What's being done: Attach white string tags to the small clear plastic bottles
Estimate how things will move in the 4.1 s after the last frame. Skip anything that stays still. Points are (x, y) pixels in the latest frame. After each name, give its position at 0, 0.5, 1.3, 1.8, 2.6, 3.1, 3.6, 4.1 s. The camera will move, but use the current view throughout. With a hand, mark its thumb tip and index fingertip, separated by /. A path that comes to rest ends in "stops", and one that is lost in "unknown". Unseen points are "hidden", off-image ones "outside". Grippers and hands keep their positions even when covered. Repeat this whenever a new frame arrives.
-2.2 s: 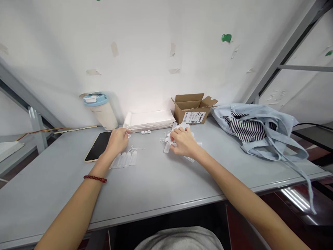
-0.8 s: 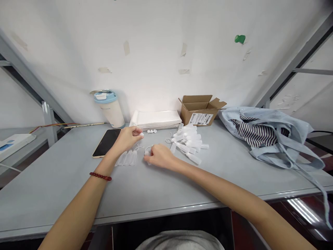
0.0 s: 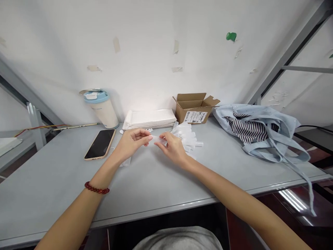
left hand: (154, 137)/(152, 137) (155, 135)/(152, 137) (154, 136)/(153, 135) (156, 139)/(155, 136) (158, 138)/(157, 139) (157, 136)/(154, 142) (157, 137)/(157, 141) (158, 137)/(153, 150)
right hand: (156, 142)/(159, 139) (158, 141)/(158, 138) (158, 140)/(158, 136) (158, 140)/(159, 137) (157, 139)/(159, 138) (157, 142)/(157, 138) (157, 140)/(157, 143) (157, 141)/(158, 146)

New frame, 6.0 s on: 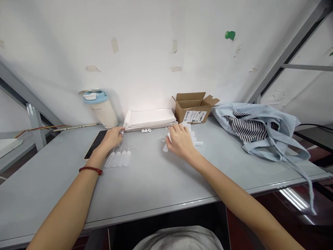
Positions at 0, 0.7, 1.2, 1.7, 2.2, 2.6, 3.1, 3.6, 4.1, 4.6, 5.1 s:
small clear plastic bottle: (127, 158) (127, 158) (129, 156) (138, 148) (164, 137) (164, 141) (163, 142) (163, 142) (166, 145) stops
small white cap: hidden (123, 136) (124, 136) (128, 132) (153, 133) (156, 135) (157, 138) (158, 140) (159, 143) stops
right hand: (169, 136)/(169, 134) (126, 159)/(131, 161) (128, 161)/(132, 161) (138, 154)/(144, 157) (166, 140)/(165, 145) (166, 140)/(163, 148) (162, 146)/(163, 147) (165, 139)/(166, 150) (166, 137)/(177, 148) stops

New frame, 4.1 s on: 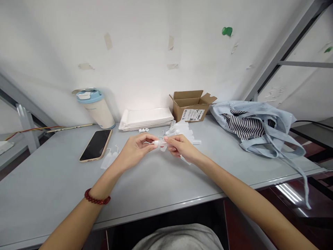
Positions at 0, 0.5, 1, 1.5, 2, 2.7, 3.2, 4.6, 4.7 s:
left hand: (159, 145)/(159, 142) (160, 142)/(157, 149) (161, 141)/(158, 150) (160, 140)/(160, 148) (159, 137)/(158, 151) (157, 137)/(155, 149) (162, 140)/(160, 153) (158, 142)/(154, 153) (151, 140)/(149, 145)
right hand: (163, 137)/(174, 147) (164, 136)/(175, 147) (164, 136)/(176, 146) (164, 136)/(175, 146) (163, 145)/(161, 141) (160, 146)/(159, 142) (165, 137)/(170, 147) (162, 142)/(162, 151) (160, 144)/(161, 148)

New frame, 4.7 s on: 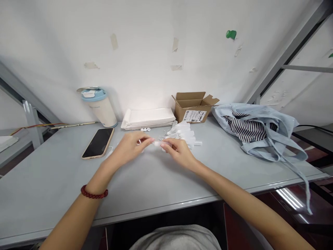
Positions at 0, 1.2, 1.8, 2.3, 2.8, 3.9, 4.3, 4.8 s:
small clear plastic bottle: (121, 156) (121, 156) (121, 156) (123, 155) (147, 146) (166, 143) (165, 143) (164, 145)
left hand: (153, 140)/(150, 144) (164, 155)/(161, 152) (121, 165)/(127, 150) (120, 161)/(125, 152) (146, 154)/(149, 141) (166, 151)/(166, 137) (166, 152)/(167, 137) (165, 151)/(166, 140)
right hand: (162, 143)/(162, 148) (165, 147)/(164, 147) (162, 150)/(160, 147) (161, 150)/(160, 147) (161, 146)/(158, 144) (163, 140)/(164, 135) (163, 142)/(167, 139) (163, 142)/(162, 140)

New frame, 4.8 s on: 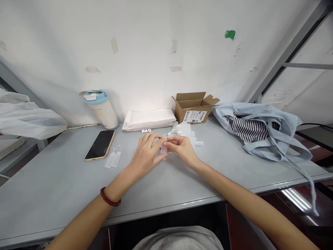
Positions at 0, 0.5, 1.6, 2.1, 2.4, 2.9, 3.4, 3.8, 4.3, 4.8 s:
small clear plastic bottle: (164, 147) (167, 139) (165, 138) (163, 140) (164, 139) (163, 142) (163, 142) (163, 144) (164, 144) (161, 148)
small white cap: (143, 131) hidden hidden hidden (154, 137) (159, 141) (160, 140) (161, 146) (162, 145) (159, 149)
left hand: (166, 152)/(167, 141) (147, 134)/(150, 130) (136, 137)/(142, 130) (140, 137)/(142, 141) (156, 137)/(156, 135) (161, 140)/(160, 141) (162, 140)/(162, 140) (164, 141)/(159, 154) (165, 146)/(167, 146) (165, 145)/(158, 156)
right hand: (163, 143)/(163, 141) (164, 139)/(163, 135) (163, 140)/(162, 135) (162, 142)/(160, 137) (163, 142)/(158, 137) (165, 144)/(157, 139) (162, 141)/(161, 144) (163, 147)/(161, 147) (164, 143)/(165, 143) (162, 151)/(161, 145)

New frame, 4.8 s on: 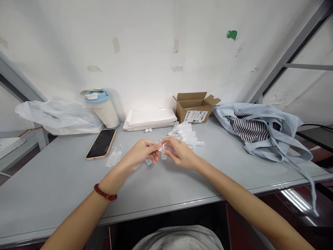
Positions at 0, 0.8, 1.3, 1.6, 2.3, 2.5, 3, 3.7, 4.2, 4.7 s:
small clear plastic bottle: (163, 147) (166, 143) (166, 144) (166, 144) (166, 143) (165, 143) (167, 143) (168, 145) (167, 141) (164, 137)
small white cap: (160, 149) (163, 144) (164, 144) (164, 145) (164, 143) (164, 144) (164, 145) (166, 147) (161, 142) (157, 138)
left hand: (166, 145)/(160, 155) (167, 145)/(168, 142) (167, 143)/(165, 143) (169, 145)/(168, 142) (166, 141)/(162, 143) (167, 145)/(166, 149) (170, 144)/(166, 152) (170, 148)/(165, 160) (162, 141)/(160, 147) (159, 138)/(157, 145)
right hand: (163, 151)/(162, 145) (166, 139)/(169, 143) (166, 146)/(166, 145) (167, 142)/(169, 146) (168, 141)/(169, 146) (168, 142)/(169, 148) (168, 140)/(170, 148) (168, 140)/(169, 144) (170, 148)/(172, 141) (160, 237)/(160, 230)

